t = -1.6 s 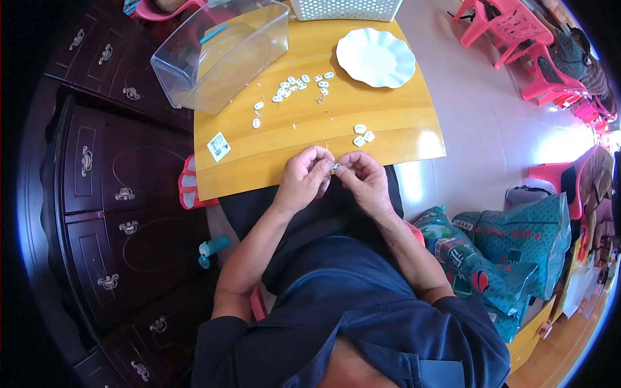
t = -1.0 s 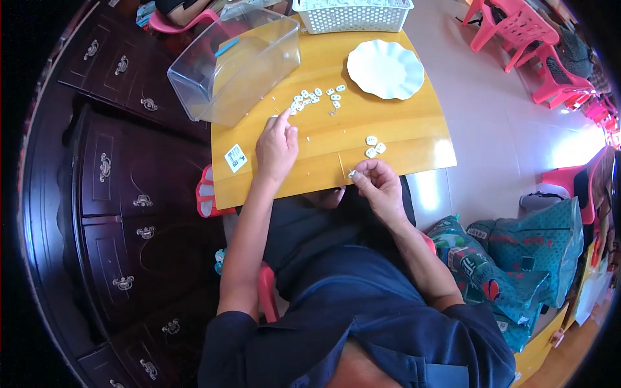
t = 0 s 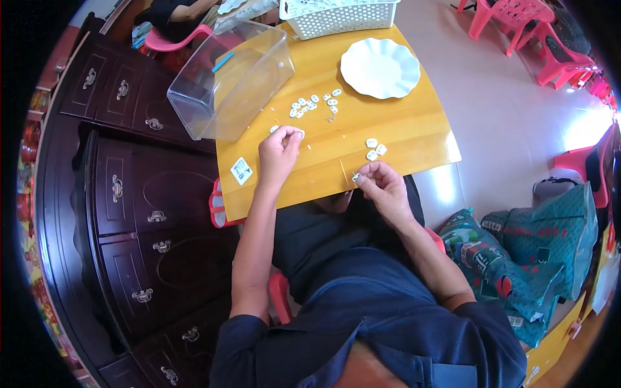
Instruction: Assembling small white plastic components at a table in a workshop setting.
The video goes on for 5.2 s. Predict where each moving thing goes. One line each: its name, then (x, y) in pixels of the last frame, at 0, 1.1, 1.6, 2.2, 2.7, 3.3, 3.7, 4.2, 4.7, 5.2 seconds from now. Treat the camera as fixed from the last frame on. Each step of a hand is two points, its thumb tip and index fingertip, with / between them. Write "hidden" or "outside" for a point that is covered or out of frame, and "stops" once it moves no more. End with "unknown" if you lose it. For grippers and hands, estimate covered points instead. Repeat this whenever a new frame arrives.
white oval plastic piece with metal insert: (356, 178) (354, 180) (351, 182) (350, 182) (351, 182) (354, 179) (358, 176) (358, 181) (360, 181) (375, 163)
white oval two-hole plastic cover: (301, 134) (323, 163) (338, 173) (344, 175) (348, 179) (353, 178) (357, 176) (356, 181) (359, 181) (374, 163)
left hand: (300, 133)/(298, 134) (321, 161)/(325, 158) (333, 173)/(341, 165) (338, 175)/(346, 169) (342, 178)/(349, 172) (349, 180)/(354, 169) (365, 187)/(358, 160) (362, 184)/(361, 168) (364, 185)/(363, 169) (317, 150)/(311, 133)
right hand: (358, 179)/(360, 175) (357, 180)/(358, 176) (355, 182)/(355, 177) (355, 183)/(354, 177) (356, 182)/(355, 177) (357, 177)/(358, 177) (365, 173)/(365, 171) (367, 171)/(368, 170) (367, 174)/(370, 175) (381, 160)/(384, 161)

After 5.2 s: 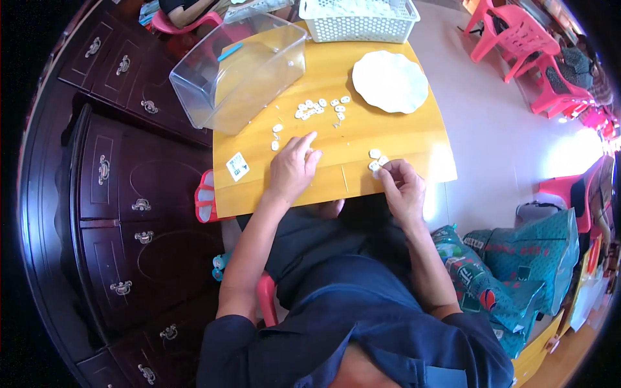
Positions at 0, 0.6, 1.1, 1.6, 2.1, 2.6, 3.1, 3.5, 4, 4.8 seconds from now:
white oval plastic piece with metal insert: (376, 174) (388, 158) hidden hidden hidden (389, 158) stops
white oval two-hole plastic cover: (376, 174) (388, 158) hidden hidden hidden (389, 158) stops
left hand: (320, 154)/(316, 136) (337, 136)/(335, 126) (337, 134)/(332, 135) (334, 136)/(329, 140) (329, 137)/(328, 138) (356, 170)/(354, 169) (353, 173)/(351, 171) (341, 172)/(338, 172) (319, 173)/(320, 176) (316, 175)/(313, 175)
right hand: (382, 171)/(386, 172) (394, 150)/(398, 149) (349, 115)/(357, 115) (341, 111)/(350, 111) (348, 135)/(351, 141) (369, 167)/(367, 172) (361, 174)/(361, 177) (350, 175)/(350, 177) (331, 177)/(331, 179) (334, 168)/(332, 173)

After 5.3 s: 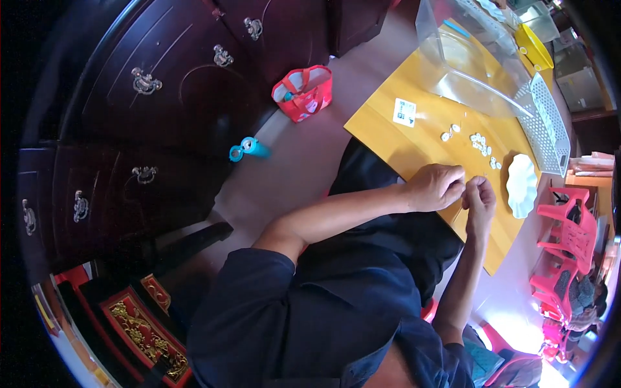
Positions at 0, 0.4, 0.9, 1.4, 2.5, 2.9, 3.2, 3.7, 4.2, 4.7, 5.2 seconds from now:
white oval two-hole plastic cover: hidden hidden hidden (474, 139) (474, 139) (474, 139) (474, 139) (474, 139) (468, 132) (477, 196) (465, 212)
left hand: (460, 186)/(454, 184) (458, 190)/(455, 188) (448, 188)/(446, 187) (460, 215)/(459, 214) (458, 215)/(458, 213) (459, 220)/(460, 217) (458, 220)/(459, 218) (465, 133)/(472, 129) (463, 130)/(463, 126) (472, 190)/(479, 188) (460, 208)/(465, 204)
right hand: (471, 182)/(469, 186) (471, 166)/(473, 165) (483, 175)/(480, 176) (471, 228)/(470, 222) (461, 227)/(462, 222) (459, 228)/(460, 224) (461, 227)/(460, 223) (468, 228)/(468, 223) stops

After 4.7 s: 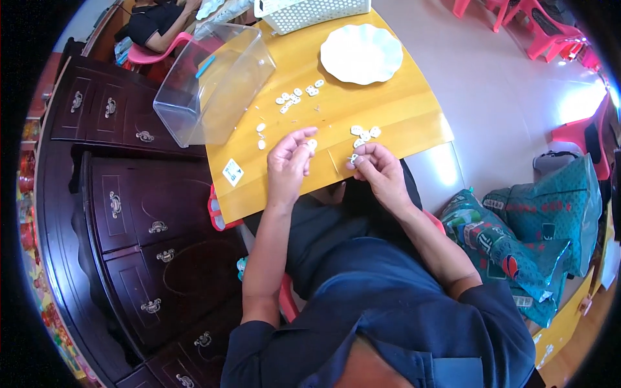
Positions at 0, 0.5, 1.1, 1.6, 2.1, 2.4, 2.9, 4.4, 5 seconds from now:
white oval plastic piece: (354, 158) (356, 157) (354, 158) (348, 165) stops
white oval two-hole plastic cover: (311, 145) (323, 166) (325, 161) (331, 165) (337, 166) (339, 166) (344, 164) stops
left hand: (308, 144)/(314, 132) (321, 166)/(322, 157) (322, 160)/(324, 159) (328, 164)/(331, 158) (334, 168)/(337, 159) (336, 168)/(338, 158) (339, 166)/(341, 158) (348, 175)/(348, 156) (350, 173)/(349, 159)
right hand: (359, 158)/(356, 154) (362, 156)/(359, 151) (360, 158)/(356, 153) (353, 165)/(350, 163) stops

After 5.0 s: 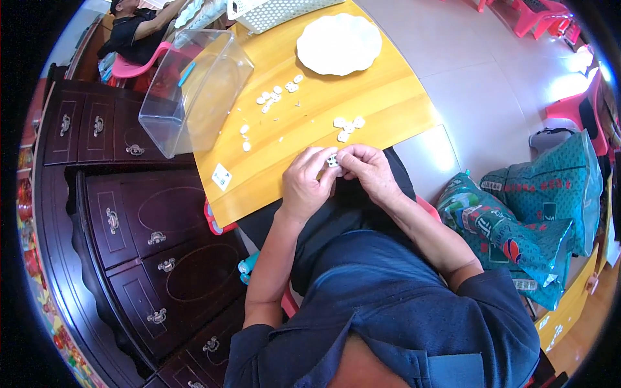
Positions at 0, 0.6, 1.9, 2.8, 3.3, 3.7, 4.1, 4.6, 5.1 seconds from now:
white oval plastic piece: (333, 161) (334, 161) (344, 138) stops
white oval two-hole plastic cover: (331, 161) (332, 161) (344, 138) stops
left hand: (336, 167)/(334, 153) (336, 162)/(337, 152) (295, 107)/(293, 105) (274, 148)/(272, 146) (269, 167)/(270, 163) (269, 167)/(272, 165) (267, 168)/(270, 166) (274, 165)/(273, 164) (311, 165)/(309, 160)
right hand: (341, 155)/(335, 160) (342, 154)/(337, 160) (349, 146)/(344, 148) (346, 138)/(342, 143) (293, 80)/(294, 78) (298, 84)/(306, 81) (285, 90)/(289, 85) (303, 130)/(306, 126) (317, 174)/(321, 169)

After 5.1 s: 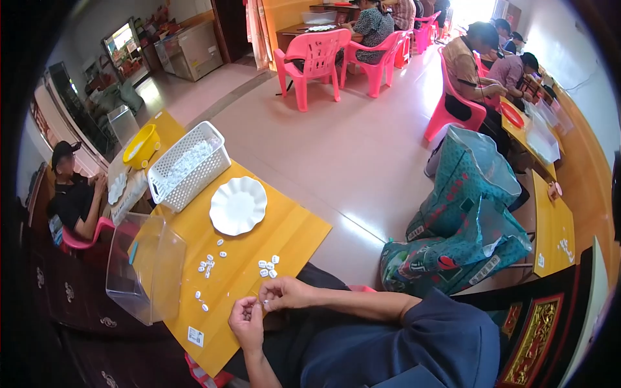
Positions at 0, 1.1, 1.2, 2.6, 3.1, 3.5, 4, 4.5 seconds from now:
right hand: (265, 308)/(266, 303) (269, 306)/(267, 304) (270, 299)/(268, 298) stops

